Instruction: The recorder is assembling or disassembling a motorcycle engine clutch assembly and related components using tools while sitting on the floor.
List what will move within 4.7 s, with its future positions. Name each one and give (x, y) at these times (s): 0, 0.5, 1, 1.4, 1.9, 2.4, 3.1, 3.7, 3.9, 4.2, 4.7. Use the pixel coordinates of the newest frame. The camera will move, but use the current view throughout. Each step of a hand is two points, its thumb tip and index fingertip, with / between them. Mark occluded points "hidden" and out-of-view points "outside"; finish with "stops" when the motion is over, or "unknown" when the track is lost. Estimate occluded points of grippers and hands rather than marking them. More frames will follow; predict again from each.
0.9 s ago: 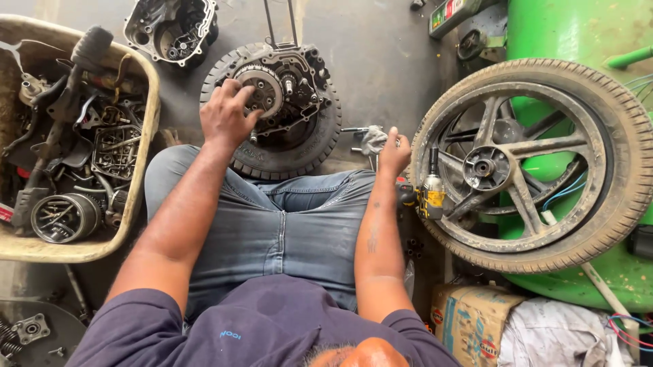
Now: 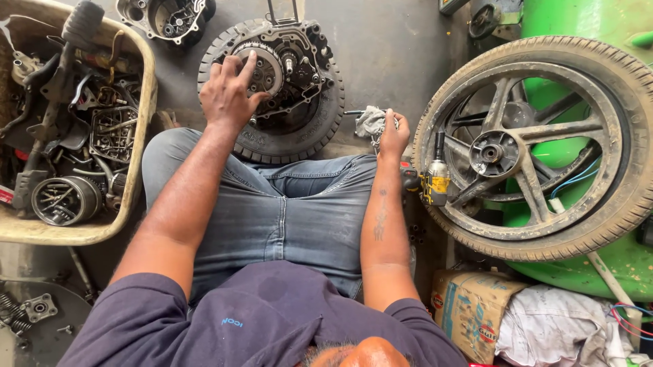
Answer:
grey cloth rag: (372, 123) (371, 124) (370, 126) (367, 125) (365, 126) (365, 126) (363, 127) (288, 170) (282, 167) (292, 159) (370, 118)
round metal clutch assembly: (257, 71) (257, 72) (260, 69) (259, 70) (258, 75) (258, 74) (259, 77) (244, 68) stops
left hand: (267, 99)/(252, 53) (265, 99)/(252, 54) (277, 88)/(243, 54) (271, 94)/(247, 52) (261, 100)/(256, 64) (259, 100)/(262, 60) (268, 110)/(272, 67) (278, 160)/(272, 150) (264, 174)/(265, 159) (260, 190)/(251, 156) (244, 123)/(238, 118)
right hand: (391, 109)/(388, 114) (388, 110)/(385, 114) (386, 110)/(384, 113) (383, 110)/(381, 113) (379, 111)/(379, 114) (379, 110)/(378, 113) (378, 110)/(378, 115) (287, 161)/(280, 148) (286, 158)/(278, 147) (283, 158)/(276, 149) (373, 107)/(371, 116)

